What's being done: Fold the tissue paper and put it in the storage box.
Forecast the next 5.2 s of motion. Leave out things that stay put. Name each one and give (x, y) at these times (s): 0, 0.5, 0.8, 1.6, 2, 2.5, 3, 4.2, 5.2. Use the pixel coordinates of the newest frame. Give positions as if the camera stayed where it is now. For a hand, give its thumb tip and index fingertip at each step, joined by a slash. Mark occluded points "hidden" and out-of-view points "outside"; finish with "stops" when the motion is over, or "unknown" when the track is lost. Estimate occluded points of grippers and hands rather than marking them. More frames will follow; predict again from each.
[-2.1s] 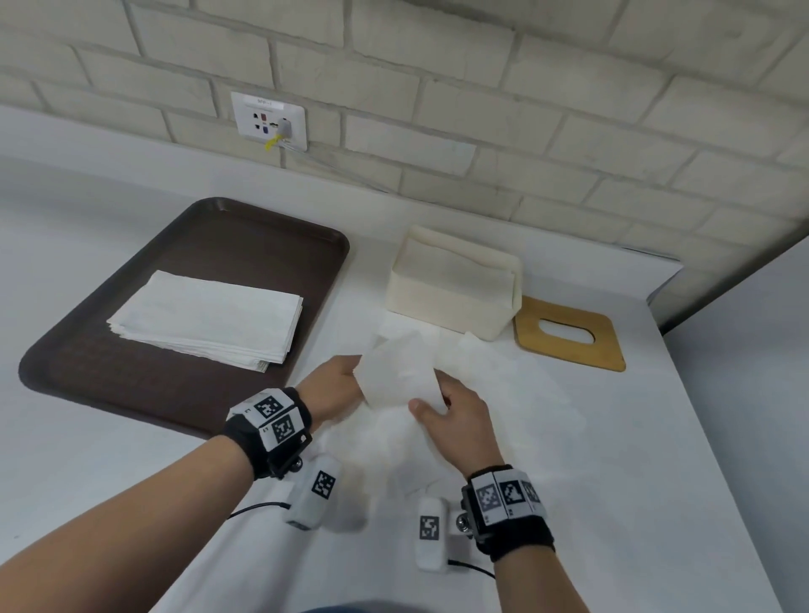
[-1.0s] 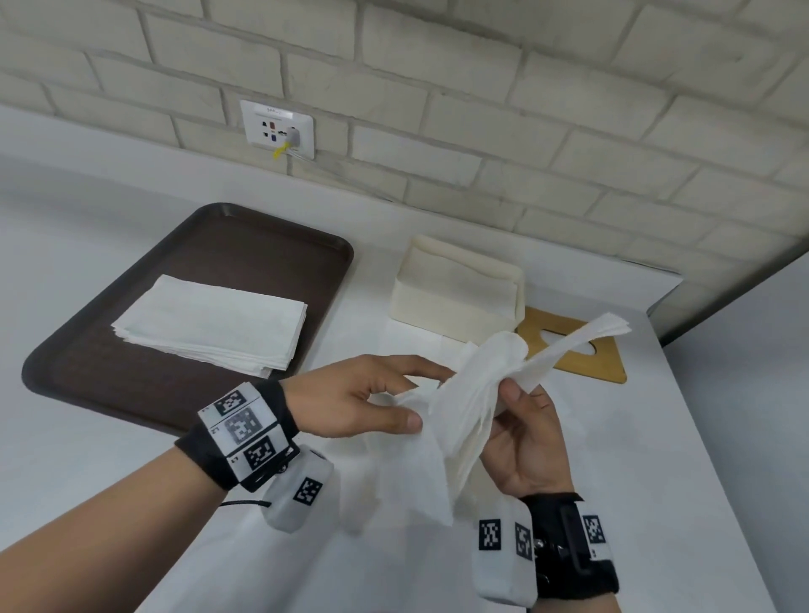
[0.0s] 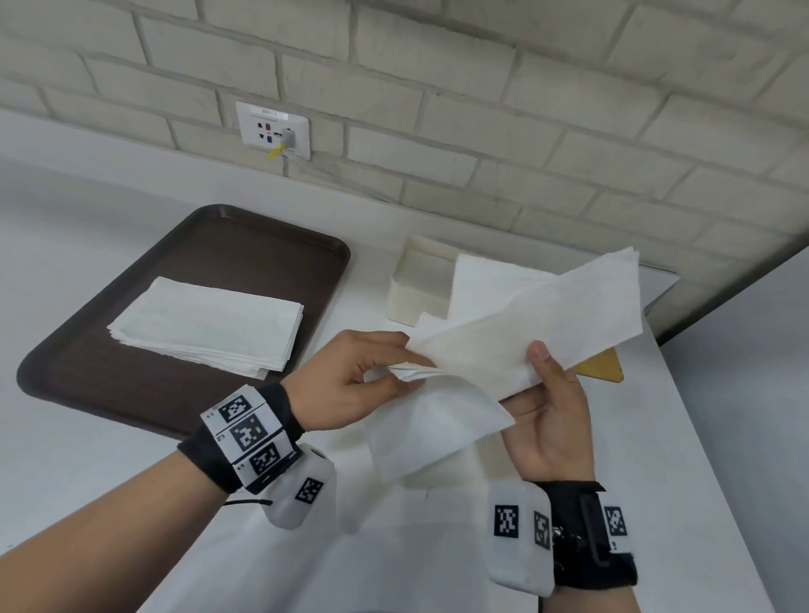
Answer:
white tissue paper bunch: (496, 354) (499, 377) (457, 398) (444, 388) (445, 382) (468, 361) (461, 361) (436, 371) (422, 384)
left hand: (410, 371)/(433, 362) (390, 355)/(423, 355) (390, 379)/(430, 380) (415, 344)/(432, 352) (423, 326)/(436, 350) (412, 332)/(421, 362) (409, 327)/(408, 367) (397, 314)/(385, 335) (418, 334)/(403, 361)
right hand: (538, 348)/(531, 326) (595, 390)/(593, 355) (482, 405)/(479, 398) (463, 388)/(464, 365) (470, 389)/(464, 366) (498, 354)/(485, 345) (487, 360)/(476, 353) (450, 411)/(439, 397) (462, 401)/(443, 390)

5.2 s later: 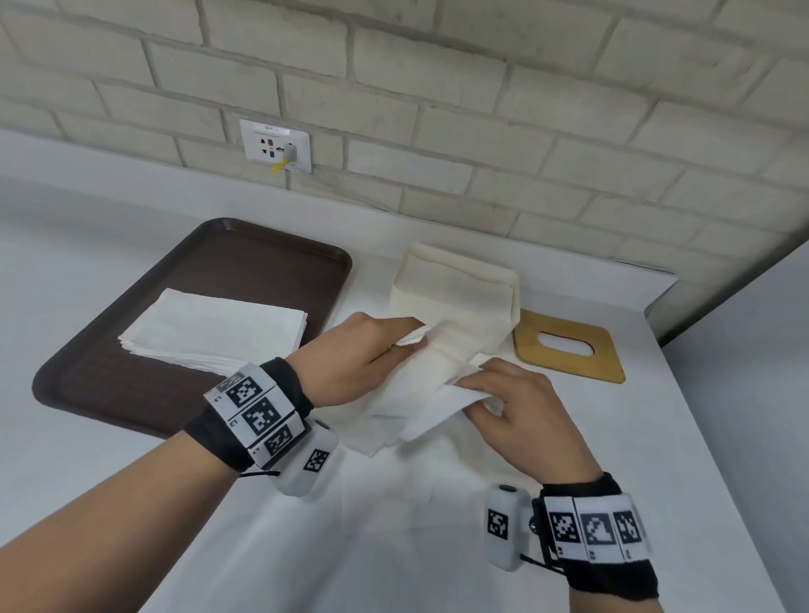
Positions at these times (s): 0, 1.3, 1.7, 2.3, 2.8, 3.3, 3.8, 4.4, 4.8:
white tissue paper bunch: (423, 386) (442, 381) (448, 389) (450, 395) (442, 390) (432, 378) (468, 389) (466, 379) (518, 310)
left hand: (418, 337)/(404, 363) (408, 312)/(424, 332) (399, 311)/(422, 344) (415, 309)/(447, 333) (432, 347)/(445, 344) (424, 330)/(441, 329) (448, 379)/(450, 365) (416, 375)/(414, 360) (362, 437)/(361, 407)
right hand: (463, 402)/(444, 392) (454, 380)/(449, 374) (475, 379)/(475, 369) (459, 387)/(461, 365) (439, 384)/(501, 346) (425, 438)/(454, 385) (460, 408)/(478, 390) (479, 392)/(485, 377) (537, 317)/(531, 301)

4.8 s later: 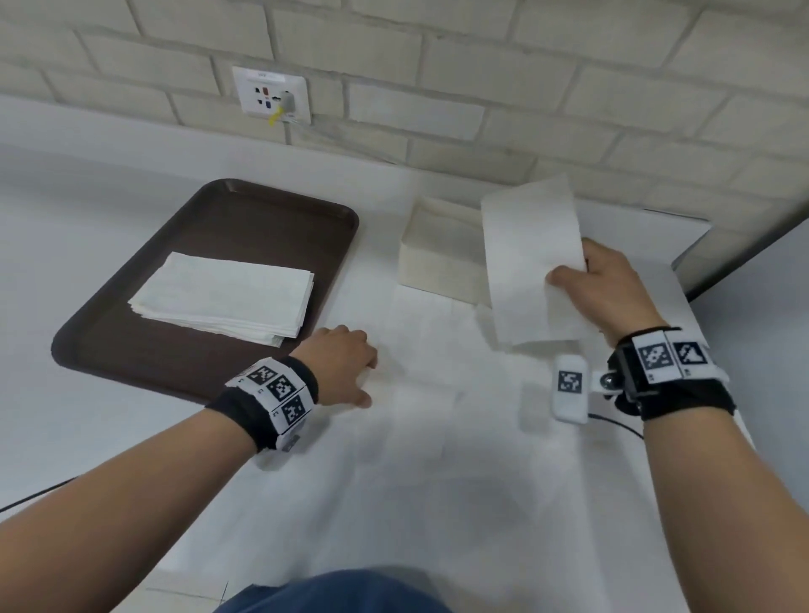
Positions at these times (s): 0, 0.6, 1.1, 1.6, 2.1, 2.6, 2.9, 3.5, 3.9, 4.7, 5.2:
white tissue paper bunch: (533, 262) (518, 212) (429, 273) (430, 284) (446, 305) (439, 300) (438, 340) (429, 333) (444, 313) (477, 288) (471, 309)
left hand: (373, 395)/(372, 366) (358, 306)/(343, 306) (375, 272)/(383, 262) (365, 259)/(382, 288) (422, 287)/(404, 306) (440, 288)/(427, 234) (414, 315)/(414, 288) (435, 300)/(433, 294) (433, 276)/(442, 276) (455, 277)/(459, 262) (453, 300)/(457, 286)
right hand: (554, 268)/(547, 251) (538, 222)/(528, 205) (458, 274)/(448, 247) (480, 258)/(466, 263) (472, 273)/(460, 253) (473, 312)/(457, 296) (478, 301)/(466, 283) (451, 300)/(443, 277) (462, 295)/(467, 291) (484, 304)/(510, 285) (465, 329)/(480, 305)

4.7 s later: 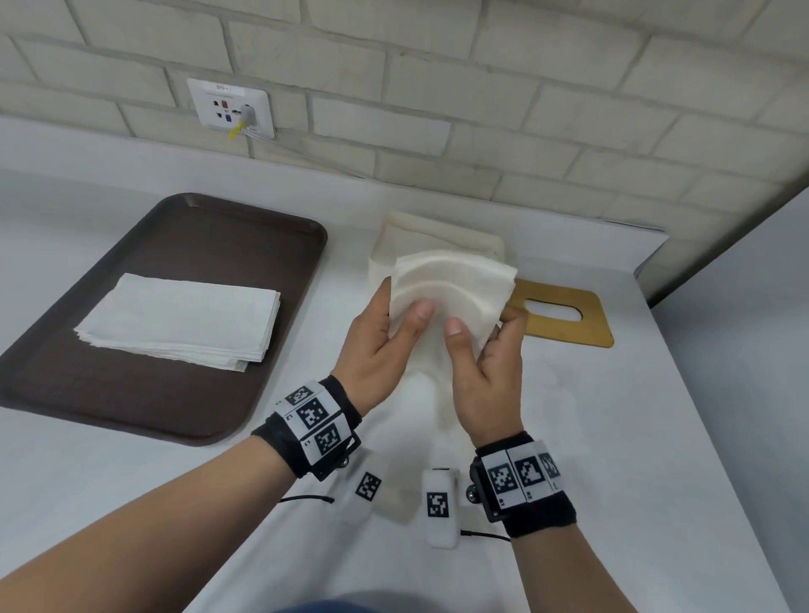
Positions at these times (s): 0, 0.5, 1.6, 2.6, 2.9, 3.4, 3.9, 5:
white tissue paper bunch: (445, 310) (441, 329) (442, 243) (440, 250) (443, 248) (429, 247) (429, 252) hidden
white tissue paper bunch: hidden hidden (448, 373) (425, 347) (439, 334) (423, 350) (432, 352) (398, 250)
left hand: (421, 300)/(426, 282) (422, 320)/(426, 306) (412, 368)/(395, 335) (384, 297)/(393, 295) (405, 283)/(416, 281) (395, 303)/(405, 301) (398, 308)/(406, 306) (340, 195)/(350, 194)
right hand: (453, 325)/(477, 305) (435, 348)/(450, 324) (451, 224)/(450, 213) (458, 246)/(452, 236) (463, 237)/(454, 228) (452, 241)/(441, 228) (448, 251)/(437, 233) (446, 349)/(464, 283)

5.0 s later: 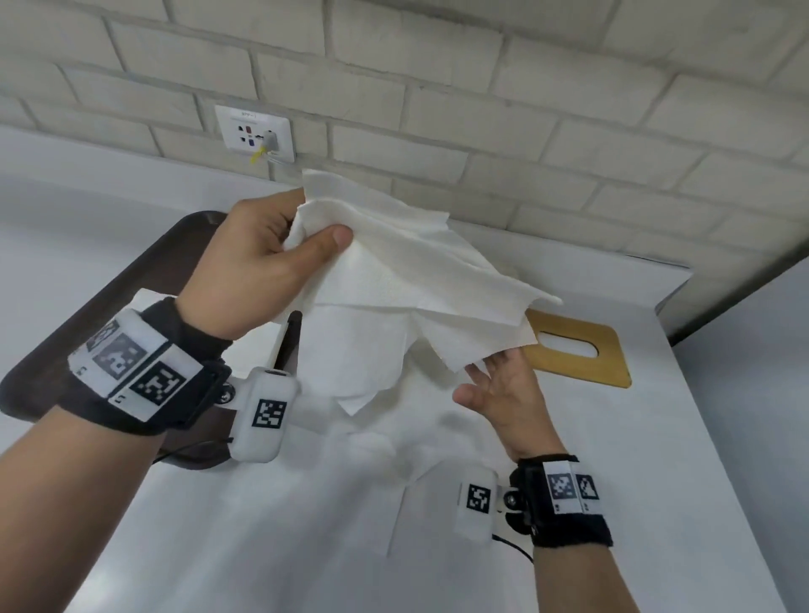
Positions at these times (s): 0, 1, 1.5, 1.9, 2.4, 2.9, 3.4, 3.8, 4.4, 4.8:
white tissue paper bunch: (404, 284) (366, 294) (429, 328) (426, 379) (408, 361) (447, 387) (408, 387) (440, 368) (453, 358) (447, 360)
left hand: (347, 230)/(356, 231) (321, 294)/(328, 280) (363, 316)/(363, 320) (365, 317)/(365, 325) (386, 351)/(392, 334) (382, 352)/(391, 283) (397, 353)/(405, 266) (393, 281)/(398, 282) (415, 323)/(413, 295) (398, 275)/(410, 279)
right hand: (449, 389)/(473, 317) (620, 420)/(609, 365) (478, 310)/(481, 302) (478, 462)/(468, 444) (437, 354)/(438, 357) (463, 465)/(465, 435) (426, 409)/(423, 398) (452, 384)/(456, 397) (464, 386)/(465, 394) (487, 428)/(490, 421)

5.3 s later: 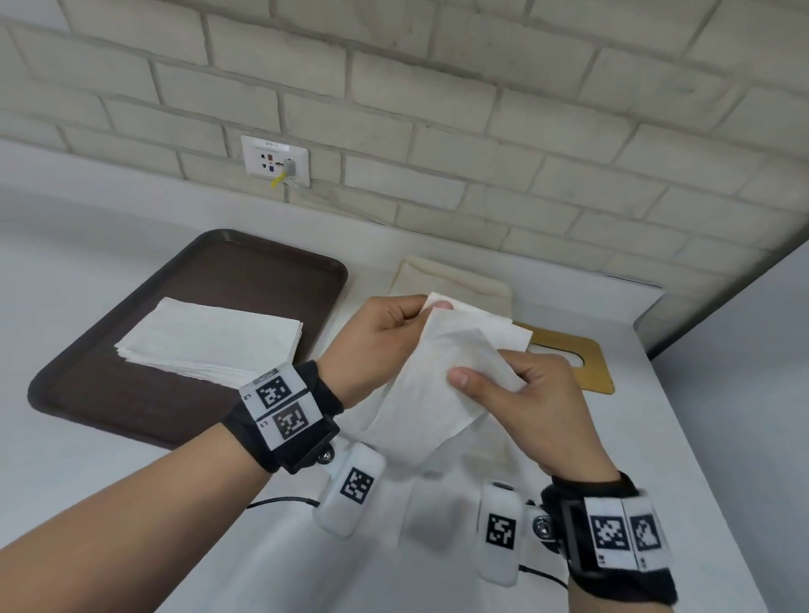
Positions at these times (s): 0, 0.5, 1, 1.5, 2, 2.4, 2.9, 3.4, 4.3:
white tissue paper bunch: (436, 379) (437, 374) (439, 382) (432, 349) (389, 352) (242, 325) (246, 321) (243, 347) (332, 359)
white tissue sheet: hidden hidden hidden hidden hidden (395, 421) (365, 435) (387, 397) (460, 310)
left hand: (441, 303)/(452, 342) (426, 300)/(430, 328) (432, 294)/(451, 320) (415, 323)/(426, 301) (377, 334)/(387, 329) (237, 305)/(244, 297) (240, 303)/(249, 294) (239, 329)/(250, 330) (326, 331)/(341, 336)
right hand: (455, 371)/(462, 387) (467, 369)/(466, 370) (464, 346)/(487, 323) (425, 372)/(469, 329) (401, 376)/(401, 356) (367, 474)/(376, 428) (410, 454)/(386, 424) (388, 422)/(391, 362) (457, 317)/(462, 303)

